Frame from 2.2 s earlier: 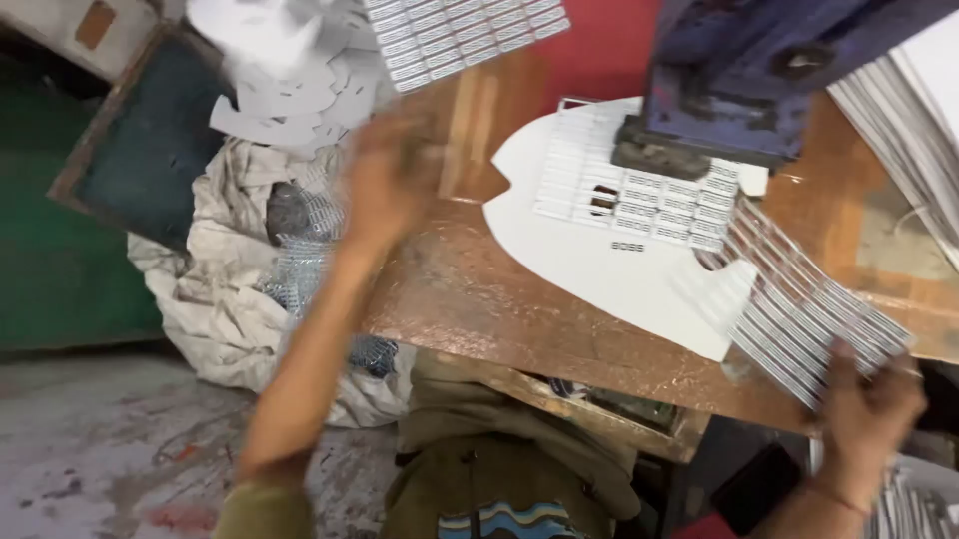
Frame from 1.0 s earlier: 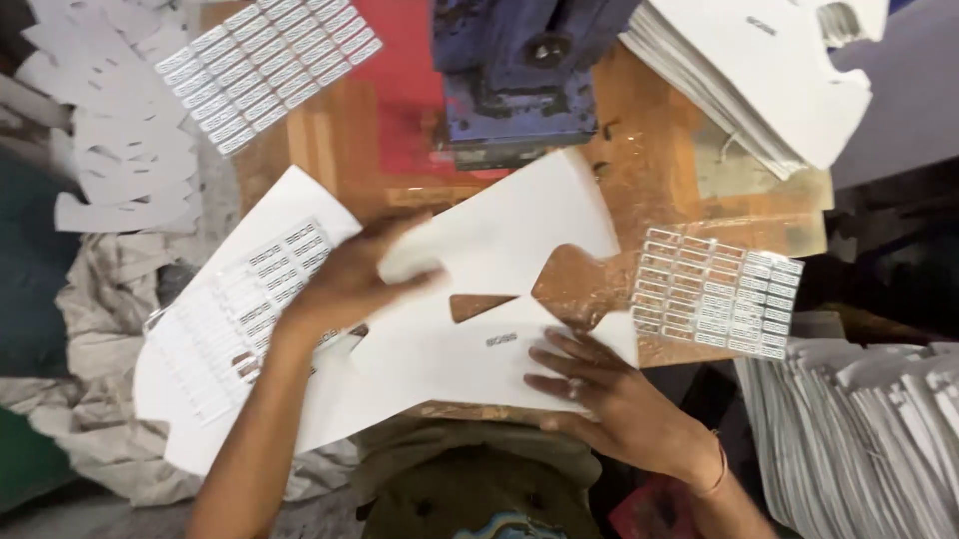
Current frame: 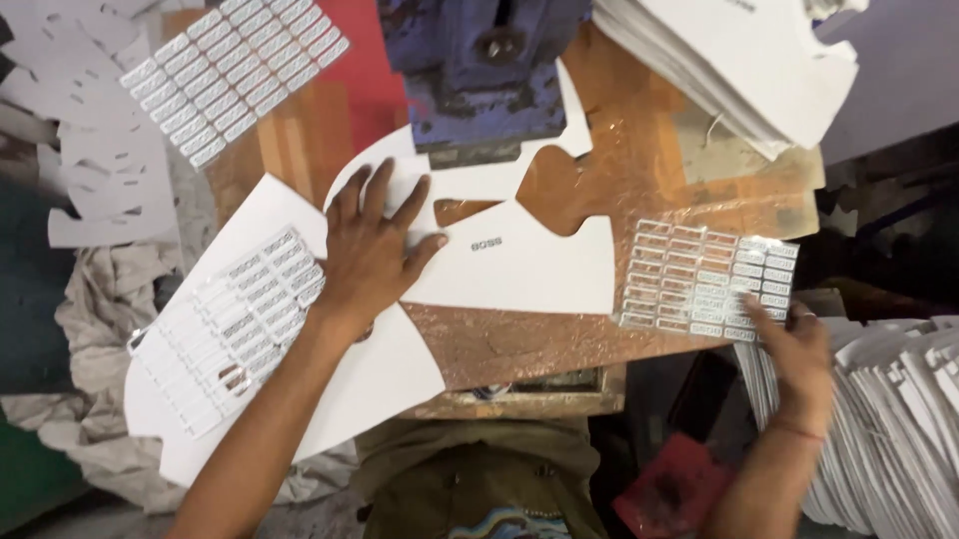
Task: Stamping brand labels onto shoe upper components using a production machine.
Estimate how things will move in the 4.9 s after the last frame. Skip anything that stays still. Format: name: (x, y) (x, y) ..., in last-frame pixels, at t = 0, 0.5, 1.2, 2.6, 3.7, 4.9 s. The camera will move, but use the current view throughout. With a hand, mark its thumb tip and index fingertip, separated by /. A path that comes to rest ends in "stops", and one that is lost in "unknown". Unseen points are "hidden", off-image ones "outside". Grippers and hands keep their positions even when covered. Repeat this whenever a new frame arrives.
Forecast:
partly used BOSS label sheet: (707, 281) (453, 236) (473, 178) (476, 166) (470, 158) (333, 283)
partly used BOSS label sheet: (232, 329) (232, 329) (232, 329) (232, 329) (449, 450) (693, 301)
white shoe upper: (270, 347) (270, 347) (270, 347) (270, 347) (456, 305) hidden
white shoe upper: (472, 225) (475, 214) (480, 217) (478, 204) (427, 152) (331, 323)
white shoe upper: (757, 37) (757, 37) (757, 37) (757, 37) (757, 37) (730, 10)
left hand: (441, 236)/(419, 179) (441, 240)/(418, 175) (443, 244)/(421, 190) (412, 244)/(400, 174) (444, 264)/(445, 243) (251, 297)/(242, 272)
right hand: (750, 303)/(763, 298) (546, 247)/(542, 249) (560, 189)/(570, 149) (568, 190)/(583, 148) (555, 385)/(545, 375) (689, 101)/(731, 47)

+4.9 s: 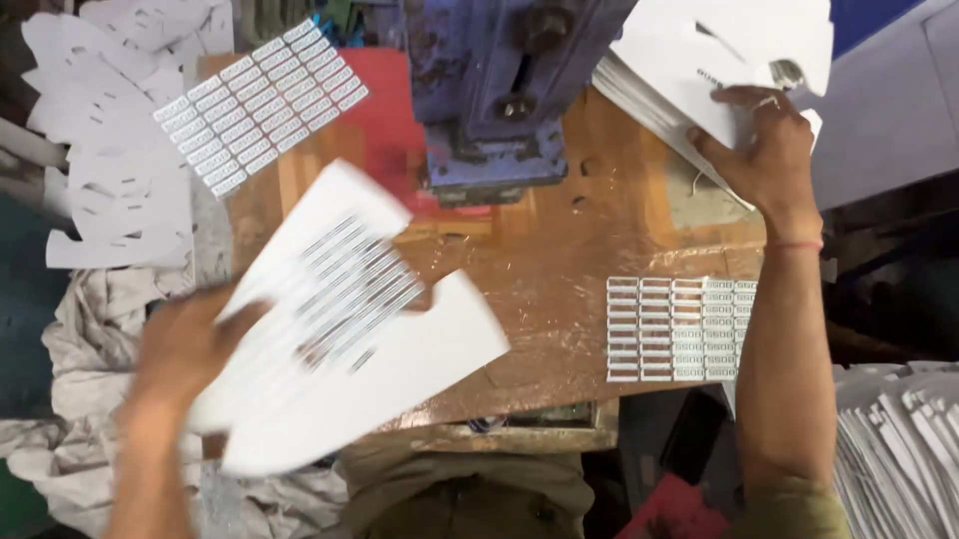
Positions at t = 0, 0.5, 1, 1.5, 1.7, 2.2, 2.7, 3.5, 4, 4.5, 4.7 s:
partly used BOSS label sheet: (348, 293) (245, 337) (245, 337) (245, 337) (245, 337) (245, 337) (245, 337) (245, 337) (245, 337) (232, 385) (357, 418)
partly used BOSS label sheet: (682, 329) (682, 329) (682, 329) (682, 329) (699, 317) (478, 267) (484, 194) (483, 197) (486, 200) (477, 200) (477, 200)
white shoe upper: (342, 332) (278, 358) (278, 358) (278, 358) (278, 358) (278, 358) (278, 358) (278, 358) (278, 358) (265, 402) (371, 405)
white shoe upper: (727, 60) (488, 315) (482, 251) (484, 243) (482, 242) (480, 237) (486, 238) (483, 239) (485, 242) (478, 248) (478, 248)
left hand: (266, 304)/(257, 280) (397, 241)/(413, 202) (455, 222)/(417, 147) (460, 227)/(433, 181) (461, 262)/(453, 210) (462, 266)/(455, 206) (458, 256)/(436, 199) (455, 257)/(431, 200) (457, 260)/(434, 206) (209, 374)/(194, 307) (341, 411)/(350, 355)
right hand: (688, 139)/(727, 93) (560, 395)/(522, 353) (527, 235)/(543, 182) (617, 280)/(658, 242) (749, 332)/(755, 326) (551, 285)/(554, 253) (551, 201)/(568, 167) (552, 205)/(576, 165) (552, 204)/(573, 166) (604, 318)/(606, 317) (502, 414)/(519, 328)

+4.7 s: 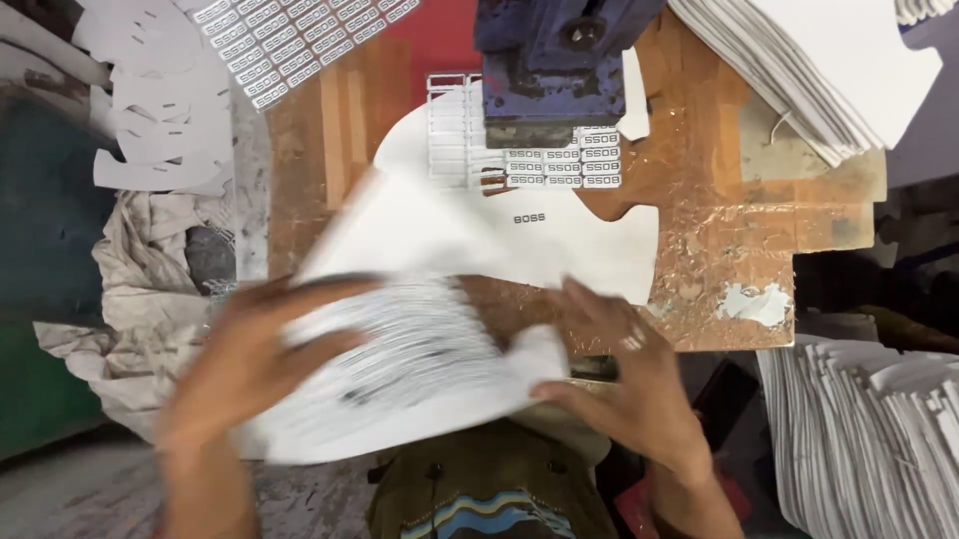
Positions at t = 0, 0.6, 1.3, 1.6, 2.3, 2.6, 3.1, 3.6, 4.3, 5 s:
partly used BOSS label sheet: (382, 356) (448, 420) (744, 258) (748, 288) (748, 288) (748, 288) (748, 288) (745, 302) (520, 182) (536, 123)
partly used BOSS label sheet: (520, 142) (520, 142) (520, 142) (546, 139) (271, 250) stops
white shoe upper: (397, 344) (501, 273) hidden hidden hidden hidden hidden hidden hidden hidden
white shoe upper: (518, 192) (518, 192) (518, 192) (534, 193) (308, 280) stops
white shoe upper: (836, 37) (836, 37) (836, 37) (836, 37) outside (535, 259) (535, 183) (524, 181) (520, 178) (532, 172)
left hand: (365, 347)/(378, 290) (491, 221)/(479, 216) (436, 136)/(393, 61) (477, 109)/(458, 47) (381, 198)/(369, 129) (515, 266)/(481, 173) (507, 152)/(464, 60) (493, 201)/(478, 130) (489, 197)/(460, 114) (488, 187)/(471, 120)
right hand: (533, 367)/(562, 279) (519, 412)/(501, 389) (800, 268)/(810, 260) (871, 151)/outside (765, 230)/(759, 187) (591, 348)/(584, 300) (583, 188)/(617, 124) (793, 309)/(835, 306) (592, 196)/(611, 150) (618, 122)/(647, 87)

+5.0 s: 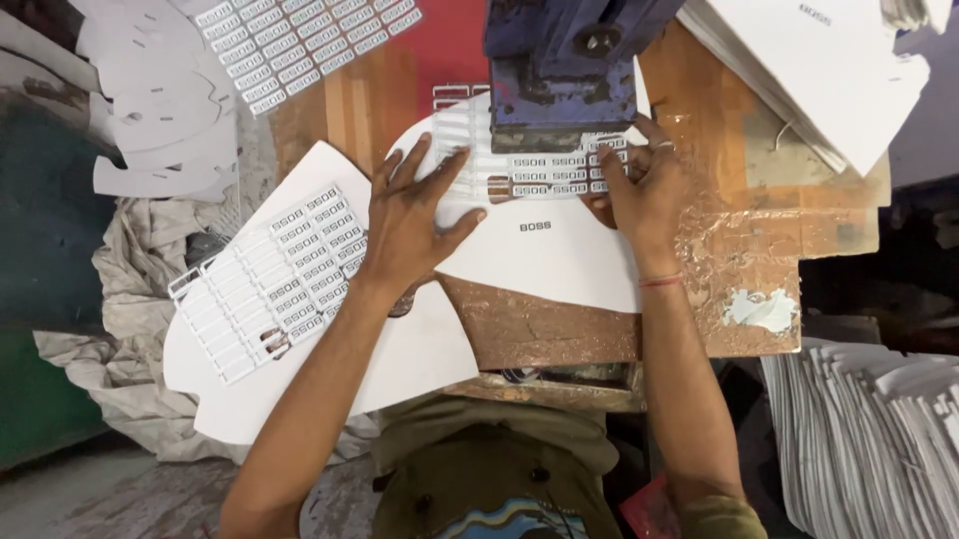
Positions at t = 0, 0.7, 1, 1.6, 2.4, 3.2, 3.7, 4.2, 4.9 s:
partly used BOSS label sheet: (527, 153) (532, 153) (537, 144) (516, 168) (516, 168) (537, 175) (299, 269) (282, 285) (282, 285)
partly used BOSS label sheet: (273, 284) (273, 284) (273, 284) (413, 351) (607, 301) (772, 291) stops
white shoe upper: (309, 310) (309, 310) (309, 310) (442, 342) (439, 320) hidden hidden hidden hidden
white shoe upper: (524, 199) (528, 201) (532, 193) (518, 209) (518, 209) (523, 221) (331, 320) (324, 316) (324, 316)
white shoe upper: (821, 48) (821, 48) (821, 48) (821, 48) (821, 48) (821, 48) outside (523, 295) (524, 221)
left hand: (483, 214)/(464, 151) (483, 213)/(464, 152) (462, 215)/(458, 148) (404, 348)/(412, 263) (402, 264)/(388, 200) (465, 134)/(458, 77) (260, 275)/(193, 228) (505, 297)/(478, 204) (501, 185)/(469, 108)
right hand: (605, 149)/(631, 115) (607, 150)/(631, 117) (611, 164)/(636, 124) (530, 349)/(544, 275) (675, 302)/(694, 308) (804, 223)/(898, 177) outside (581, 312)/(603, 244) (601, 237)/(630, 202)

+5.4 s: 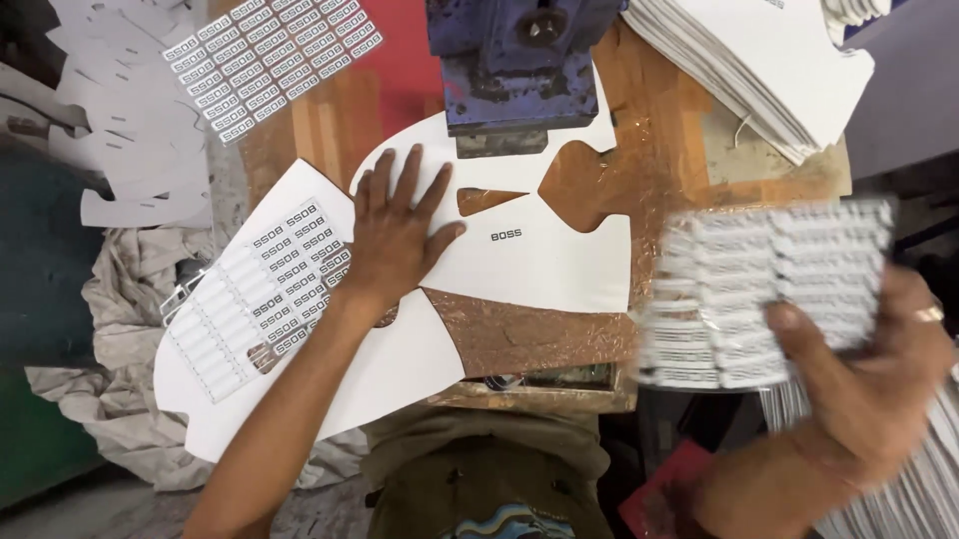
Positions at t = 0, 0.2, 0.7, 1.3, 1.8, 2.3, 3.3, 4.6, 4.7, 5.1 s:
partly used BOSS label sheet: (258, 299) (258, 299) (258, 299) (258, 299) (258, 299) (258, 299) (450, 279) (694, 280) stops
partly used BOSS label sheet: (764, 296) (492, 224) (499, 153) (496, 143) (500, 146) (501, 146) (491, 136) (480, 157) (413, 195) (268, 299)
white shoe upper: (297, 326) (297, 326) (297, 326) (297, 326) (297, 326) (297, 326) (481, 289) hidden hidden hidden
white shoe upper: (491, 213) (495, 209) (496, 201) (495, 197) (502, 197) (503, 197) (464, 149) (464, 222) (420, 261) (308, 348)
white shoe upper: (776, 37) (776, 37) (776, 37) (776, 37) (776, 37) (776, 37) (776, 37) (776, 37) (776, 37) (811, 20)
left hand: (462, 230)/(447, 168) (458, 225)/(444, 163) (451, 213)/(429, 154) (454, 205)/(429, 142) (455, 205)/(430, 146) (459, 207)/(434, 147) (463, 222)/(449, 229) (436, 143)/(412, 89) (353, 194)/(328, 138) (214, 305)/(141, 261)
right hand: (789, 305)/(820, 275) (581, 253)/(598, 274) (565, 159)/(592, 122) (568, 146)/(599, 107) (567, 147)/(592, 109) (570, 152)/(594, 107) (518, 241)/(516, 232) (758, 197)/(830, 158) (740, 126)/(838, 47) (833, 46)/(835, 48)

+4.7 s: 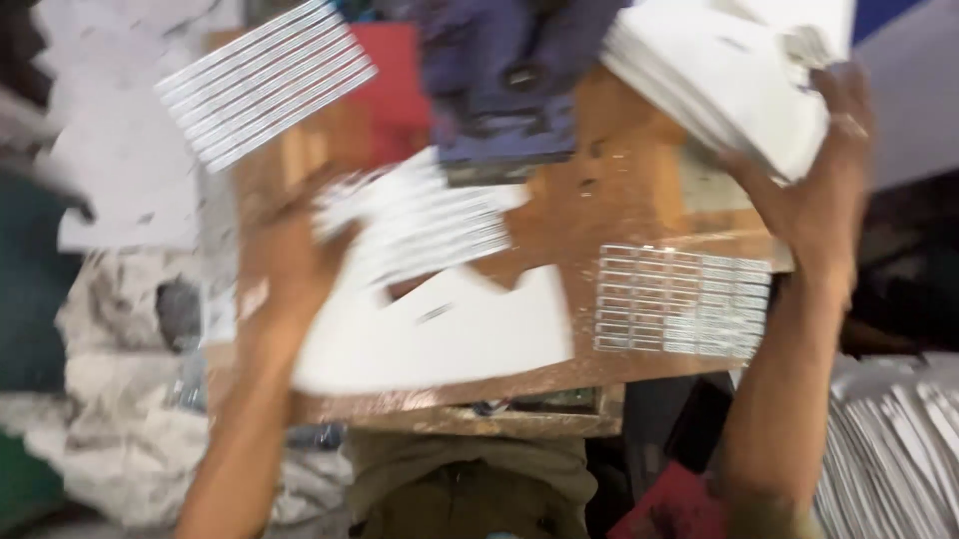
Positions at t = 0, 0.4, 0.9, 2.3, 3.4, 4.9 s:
partly used BOSS label sheet: (683, 302) (683, 302) (683, 302) (649, 283) (500, 176) (492, 180)
partly used BOSS label sheet: (420, 222) (277, 322) (264, 308) (264, 308) (264, 308) (271, 394)
white shoe upper: (427, 284) (318, 370) (295, 345) (295, 345) (295, 345) (310, 410)
white shoe upper: (742, 60) (780, 67) (488, 305) (497, 230) stops
left hand: (361, 220)/(339, 168) (223, 328)/(156, 285) (484, 307)/(449, 223) (481, 259)/(473, 203) (483, 254)/(460, 194) (253, 403)/(229, 306)
right hand: (727, 158)/(814, 87) (810, 85)/(812, 86) (569, 388)/(559, 325) (758, 278)/(772, 252) (574, 188)/(588, 157) (573, 349)/(570, 316)

